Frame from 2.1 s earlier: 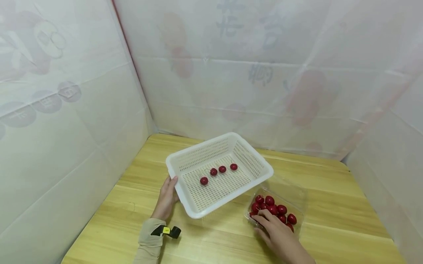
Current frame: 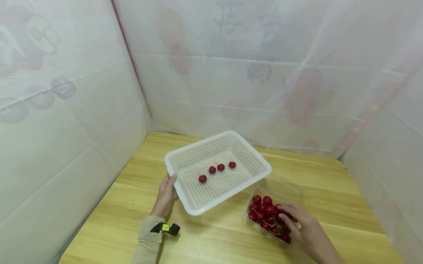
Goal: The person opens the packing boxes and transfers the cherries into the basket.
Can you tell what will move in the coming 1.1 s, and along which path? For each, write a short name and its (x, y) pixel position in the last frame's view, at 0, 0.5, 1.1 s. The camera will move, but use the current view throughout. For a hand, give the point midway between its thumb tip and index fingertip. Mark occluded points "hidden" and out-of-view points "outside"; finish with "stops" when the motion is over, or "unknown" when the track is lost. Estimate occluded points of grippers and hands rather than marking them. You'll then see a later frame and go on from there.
red cherry: (280, 210) (284, 176) (235, 163)
right hand: (284, 215) (285, 178) (236, 165)

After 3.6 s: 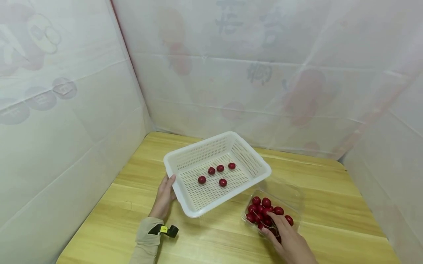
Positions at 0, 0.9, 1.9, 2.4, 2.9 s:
red cherry: hidden (267, 229) (289, 215) (274, 177) (229, 174)
right hand: (268, 224) (262, 233) (288, 217) (274, 180) (231, 176)

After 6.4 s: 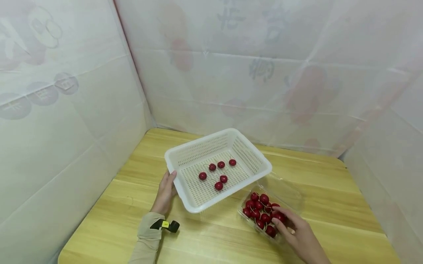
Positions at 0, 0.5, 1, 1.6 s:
red cherry: (278, 216) (291, 190) (264, 168) (236, 173)
right hand: (276, 217) (289, 191) (263, 171) (233, 177)

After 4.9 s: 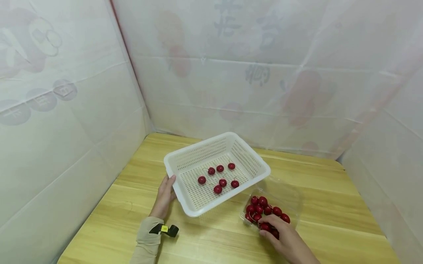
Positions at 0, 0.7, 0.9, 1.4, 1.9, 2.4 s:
red cherry: (264, 227) (272, 224) (278, 221) (292, 184) (255, 164) (226, 175)
right hand: (262, 230) (270, 226) (277, 223) (290, 188) (252, 166) (225, 180)

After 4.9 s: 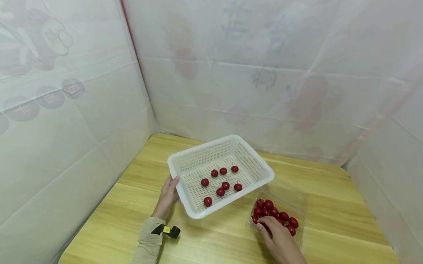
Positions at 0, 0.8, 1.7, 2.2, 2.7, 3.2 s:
red cherry: hidden (268, 226) (295, 199) (269, 176) (242, 181) (241, 185)
right hand: (259, 227) (266, 229) (296, 202) (269, 179) (241, 183) (237, 186)

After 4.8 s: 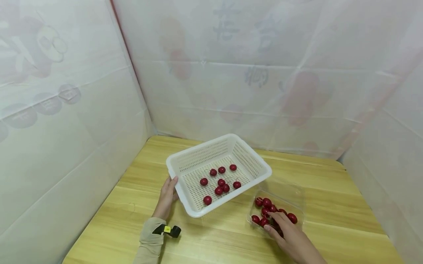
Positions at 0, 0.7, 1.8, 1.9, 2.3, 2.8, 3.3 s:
red cherry: hidden hidden (278, 217) (284, 214) (288, 191) (251, 175) (236, 182)
right hand: (269, 223) (263, 223) (275, 217) (281, 212) (288, 188) (249, 178) (234, 184)

